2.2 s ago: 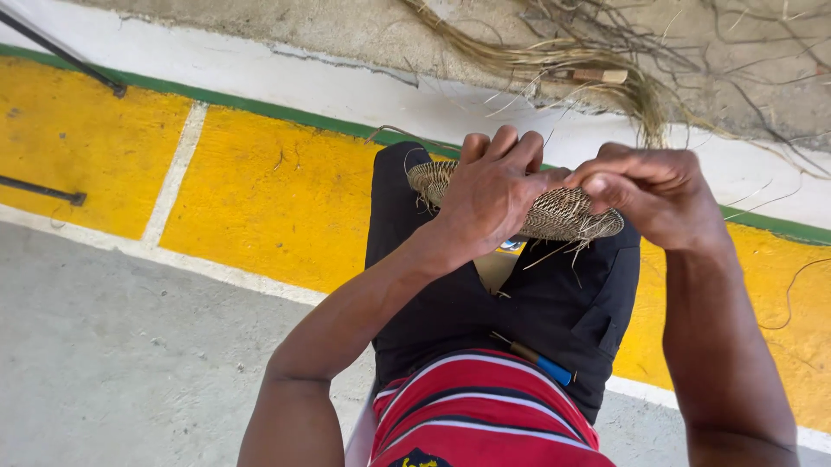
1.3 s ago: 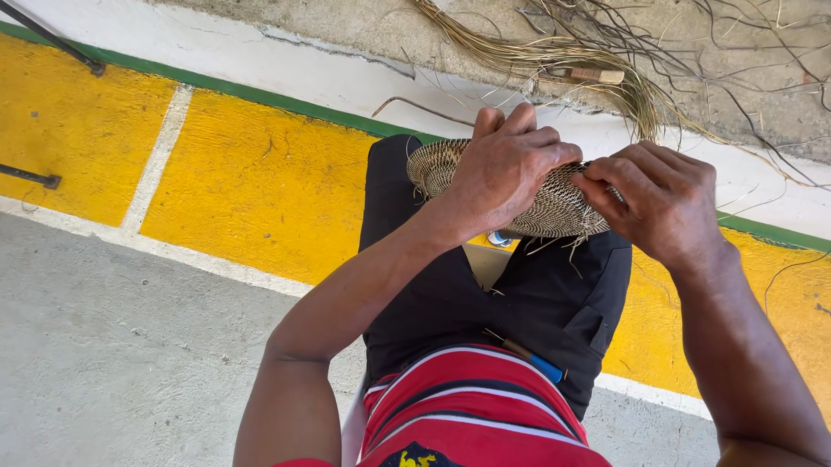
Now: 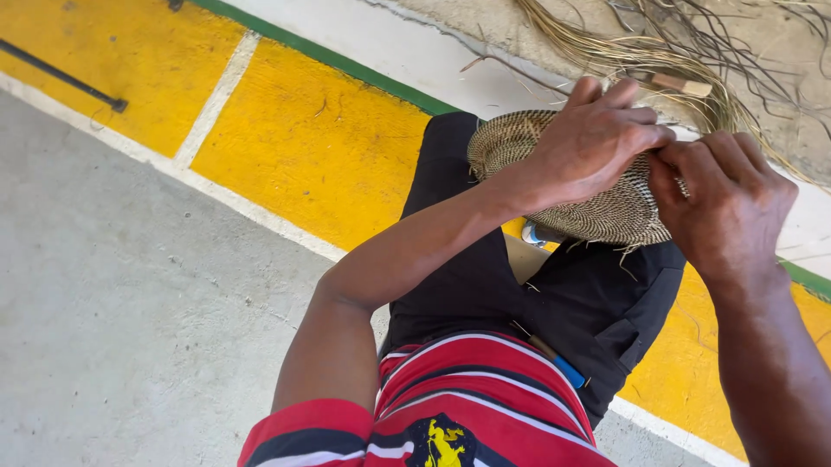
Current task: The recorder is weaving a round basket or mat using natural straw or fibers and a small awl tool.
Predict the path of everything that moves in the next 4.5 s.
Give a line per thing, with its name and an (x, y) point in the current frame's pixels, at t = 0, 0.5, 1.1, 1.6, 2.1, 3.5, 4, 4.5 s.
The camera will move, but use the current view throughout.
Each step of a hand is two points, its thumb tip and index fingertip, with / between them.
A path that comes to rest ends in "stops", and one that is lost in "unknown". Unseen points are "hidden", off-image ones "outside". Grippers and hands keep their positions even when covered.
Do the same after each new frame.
round woven basket: (578, 182) (575, 179) (597, 190) (597, 197) (579, 198) (583, 199) (590, 207) (588, 204)
blue-handled awl: (554, 357) (554, 357) (554, 357) (554, 357) hidden (617, 254) (619, 260) (625, 255)
left hand: (645, 151)/(664, 140) (624, 141)/(634, 126) (615, 198)/(635, 185) (637, 172)/(643, 167) (608, 177)/(617, 174) (609, 207)/(614, 183) (617, 217)/(618, 199) (607, 213)/(614, 189)
right hand: (652, 159)/(669, 164) (703, 230)/(721, 228) (681, 131)/(678, 130) (590, 386)/(578, 369) (542, 383)/(533, 371) (614, 249)/(611, 219) (617, 254)/(620, 225) (618, 256)/(616, 223)

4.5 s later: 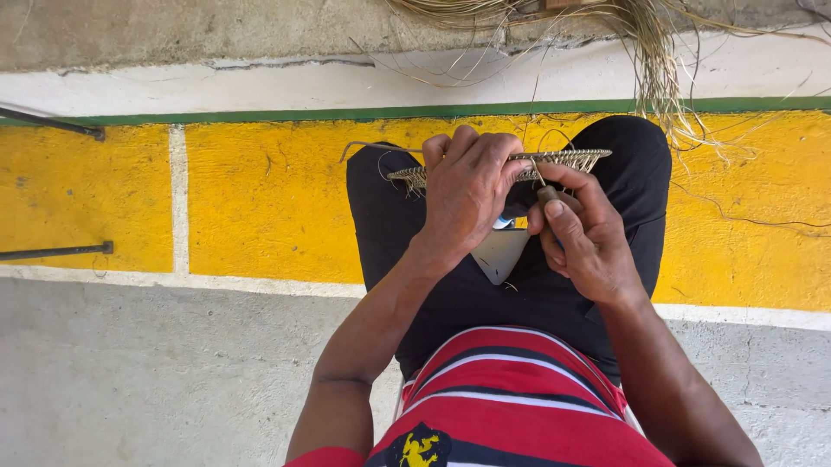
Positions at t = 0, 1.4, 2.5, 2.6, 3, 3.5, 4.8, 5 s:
round woven basket: (501, 166) (492, 161) (494, 146) (498, 160) (497, 168) (492, 161) (485, 186) (486, 199)
blue-handled awl: (549, 208) (532, 202) (531, 201) (533, 204) (527, 225) (538, 240) (565, 329) (565, 329)
left hand: (526, 164)/(515, 142) (511, 164)/(499, 142) (508, 171)/(497, 160) (509, 182)/(494, 168) (504, 192)/(498, 186) (514, 163)/(491, 145) (526, 199)/(504, 197) (501, 204)/(490, 185)
right hand: (555, 202)/(542, 167) (538, 192)/(526, 165) (538, 200)/(528, 171) (539, 208)/(523, 181) (528, 226)/(518, 200) (543, 250)/(528, 213) (535, 183)/(550, 176) (540, 198)/(553, 188)

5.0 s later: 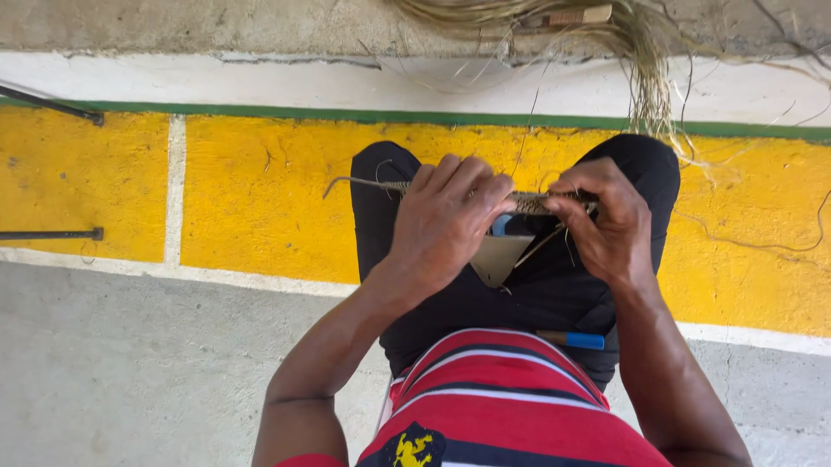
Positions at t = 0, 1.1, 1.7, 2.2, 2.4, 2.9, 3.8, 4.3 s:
round woven basket: (493, 200) (491, 201) (487, 174) (492, 162) (494, 161) (488, 162) (496, 163) (499, 161)
left hand: (510, 205)/(500, 185) (519, 215)/(507, 199) (526, 155)/(521, 140) (521, 134)/(529, 112) (526, 126)/(540, 107) (525, 137)/(550, 117) (539, 137)/(564, 129) (532, 141)/(553, 126)
right hand: (548, 202)/(562, 192) (551, 212)/(564, 186) (553, 158)/(565, 149) (564, 96)/(567, 124) (578, 119)/(572, 124) (559, 145)/(579, 140) (588, 104)/(586, 90) (576, 43)/(566, 47)

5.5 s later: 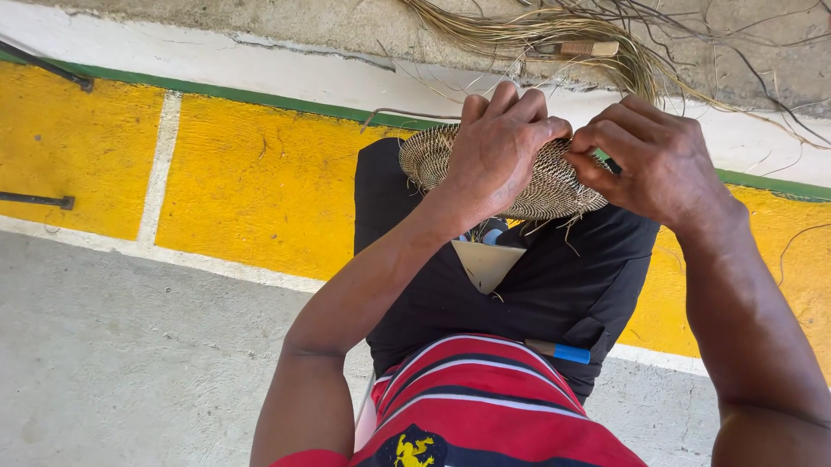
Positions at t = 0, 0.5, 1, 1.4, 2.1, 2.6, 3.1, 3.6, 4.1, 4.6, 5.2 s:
blue-handled awl: (556, 350) (556, 350) (556, 350) (556, 350) (556, 350) (556, 350) (556, 350) (556, 350) (556, 350) (562, 340) (572, 326)
left hand: (538, 145)/(562, 134) (545, 144)/(566, 135) (550, 151)/(573, 140) (550, 147)/(559, 124) (547, 142)/(554, 114) (541, 123)/(547, 107) (536, 147)/(555, 109) (565, 135)/(576, 121) (551, 122)/(553, 117) (553, 119)/(557, 113) (554, 144)/(556, 139)
right hand: (568, 161)/(584, 150) (569, 161)/(581, 148) (585, 132)/(575, 117) (584, 113)/(570, 110) (565, 151)/(567, 144) (565, 138)/(562, 121) (564, 137)/(565, 125) (564, 138)/(566, 127) (545, 334)/(538, 318) (546, 357)/(535, 348) (569, 309)/(554, 294)

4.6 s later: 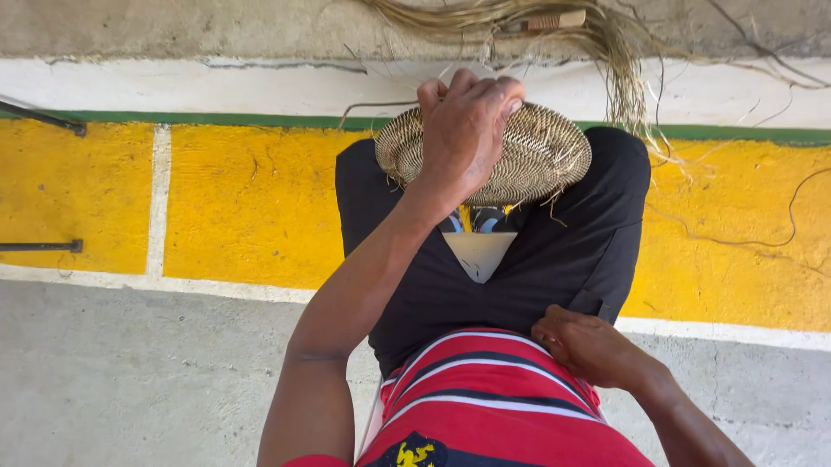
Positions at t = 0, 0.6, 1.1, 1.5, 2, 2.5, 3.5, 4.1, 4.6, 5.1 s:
round woven basket: (484, 153) (489, 161) (493, 170) (496, 170) (495, 174) (485, 191) (486, 201) (489, 177) stops
blue-handled awl: (557, 318) (560, 301) (554, 199) (557, 197) (555, 205) (498, 197) stops
single straw strand: hidden hidden hidden hidden hidden hidden hidden (476, 20) (450, 48) (419, 43)
left hand: (516, 97)/(520, 90) (520, 122)/(521, 117) (520, 136)/(523, 126) (519, 138)/(524, 125) (516, 155)/(521, 144) (491, 178)/(497, 168) (497, 197)/(502, 174) (487, 59)/(479, 35) (419, 19)/(439, 14) (386, 21)/(415, 19)
right hand: (547, 336)/(536, 328) (558, 285)/(544, 272) (554, 173)/(534, 165) (557, 172)/(534, 167) (558, 178)/(536, 170) (611, 124)/(599, 127) (457, 107)/(462, 102) (505, 49)/(505, 40) (503, 82)/(501, 77) (544, 62)/(546, 66)

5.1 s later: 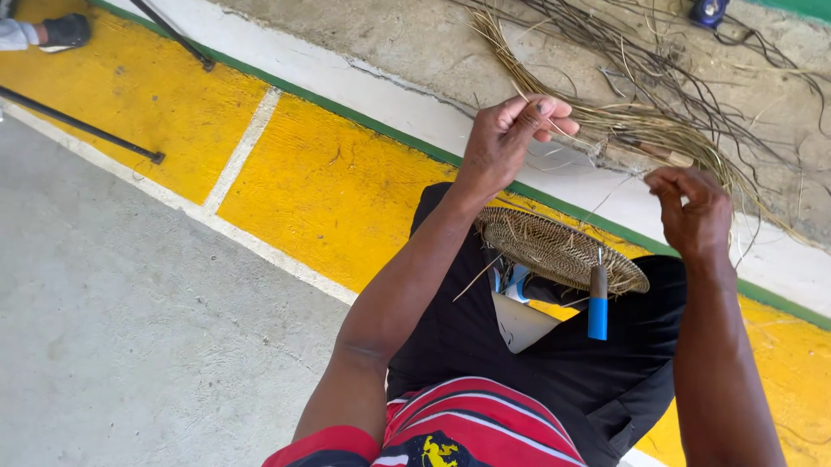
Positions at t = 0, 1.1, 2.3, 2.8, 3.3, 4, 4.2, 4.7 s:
single straw strand: (558, 130) hidden (556, 351) (566, 359) (589, 378) (599, 383) (598, 380) (608, 380)
small metal blade: hidden hidden (679, 160) (673, 218) (663, 314) (670, 312) (742, 334) (638, 305)
right hand: (654, 178)/(654, 182) (669, 163)/(650, 158) (679, 164)/(688, 169) (736, 319)/(723, 306) (669, 322)/(680, 304) (689, 318)/(701, 302) (746, 315)/(753, 304) (655, 312)/(652, 297)

